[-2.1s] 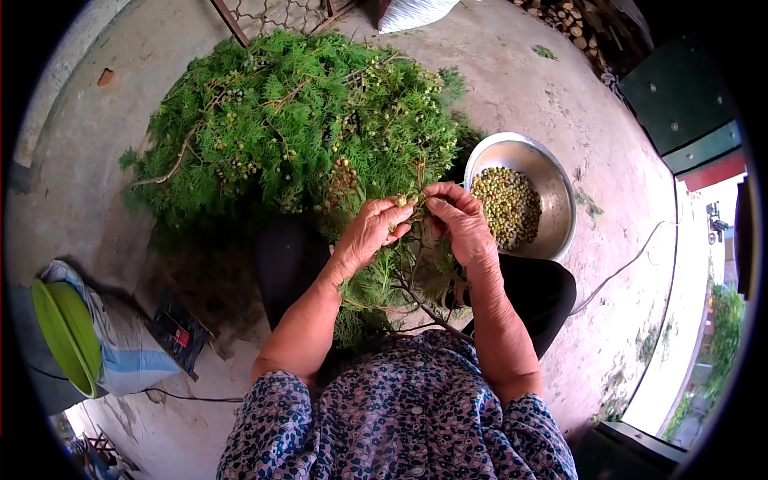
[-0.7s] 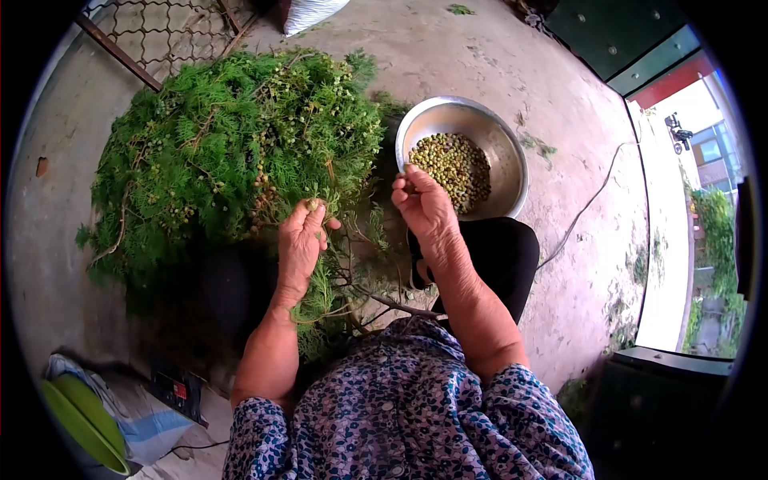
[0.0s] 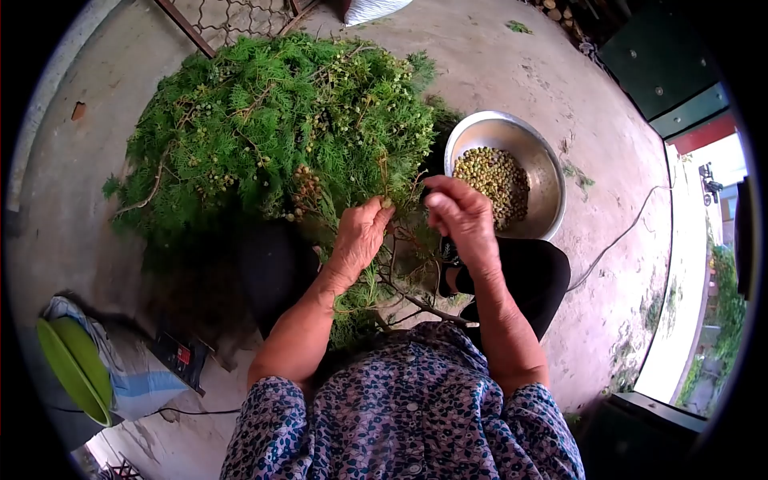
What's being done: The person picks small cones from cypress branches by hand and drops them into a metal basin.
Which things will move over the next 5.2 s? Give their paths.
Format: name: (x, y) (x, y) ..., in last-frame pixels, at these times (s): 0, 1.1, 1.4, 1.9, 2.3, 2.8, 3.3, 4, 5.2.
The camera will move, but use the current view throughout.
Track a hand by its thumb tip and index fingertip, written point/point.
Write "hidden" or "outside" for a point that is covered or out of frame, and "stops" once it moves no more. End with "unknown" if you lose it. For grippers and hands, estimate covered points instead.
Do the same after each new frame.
cypress branch with brownish cones: (374, 246) (365, 246) (354, 228) (353, 180) (304, 151) (287, 113) (291, 132) (277, 117) (317, 101)
left hand: (389, 208)/(390, 206) (380, 191)/(380, 192) (380, 184)/(382, 183) (332, 196)/(321, 170) (254, 156)/(248, 137) (250, 93)/(246, 83) (268, 111)/(263, 98) (300, 97)/(297, 96) (331, 96)/(322, 64)
right hand: (435, 195)/(432, 181) (398, 278)/(403, 245) (386, 283)/(394, 262) (390, 226)/(387, 214) (371, 192)/(369, 184) (355, 150)/(346, 144) (350, 156)/(340, 150) (332, 83)/(326, 76) (336, 90)/(334, 92)

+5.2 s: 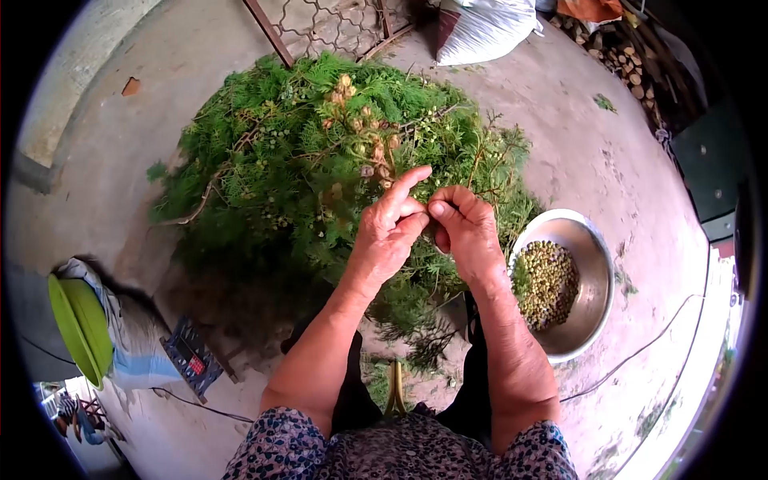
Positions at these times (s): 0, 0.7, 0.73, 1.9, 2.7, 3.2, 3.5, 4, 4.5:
cypress branch with brownish cones: (408, 216) (419, 212) (420, 212) (424, 218) (423, 215) (422, 209) (422, 209) (420, 202) (441, 205)
left hand: (426, 218)/(426, 171) (421, 205)/(421, 194) (421, 204)/(421, 194) (423, 203)/(425, 204) (418, 193)/(421, 200) (423, 195)/(423, 200) (419, 196)/(420, 198) (433, 206)/(428, 205) (437, 221)/(441, 216)
right hand: (433, 206)/(430, 208) (473, 182)/(456, 183) (472, 183)/(453, 185) (460, 194)/(447, 190) (459, 195)/(450, 193) (436, 210)/(432, 204) (444, 212)/(437, 206) (442, 211)/(446, 195) (449, 205)/(448, 209)

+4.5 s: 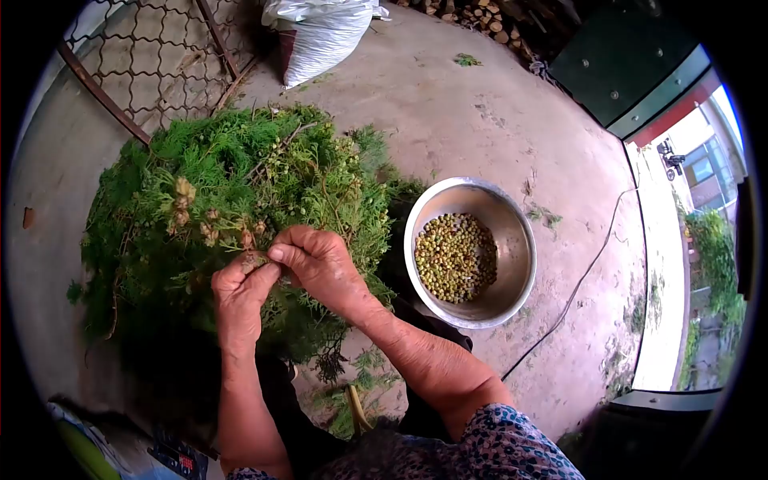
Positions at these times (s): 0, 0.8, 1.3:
cypress branch with brownish cones: (270, 252) (285, 246) (273, 242)
left hand: (274, 268)/(276, 261) (275, 255)/(280, 259) (265, 247)/(267, 248)
right hand: (274, 251)/(278, 253) (292, 227)/(283, 249) (277, 248)/(273, 255)

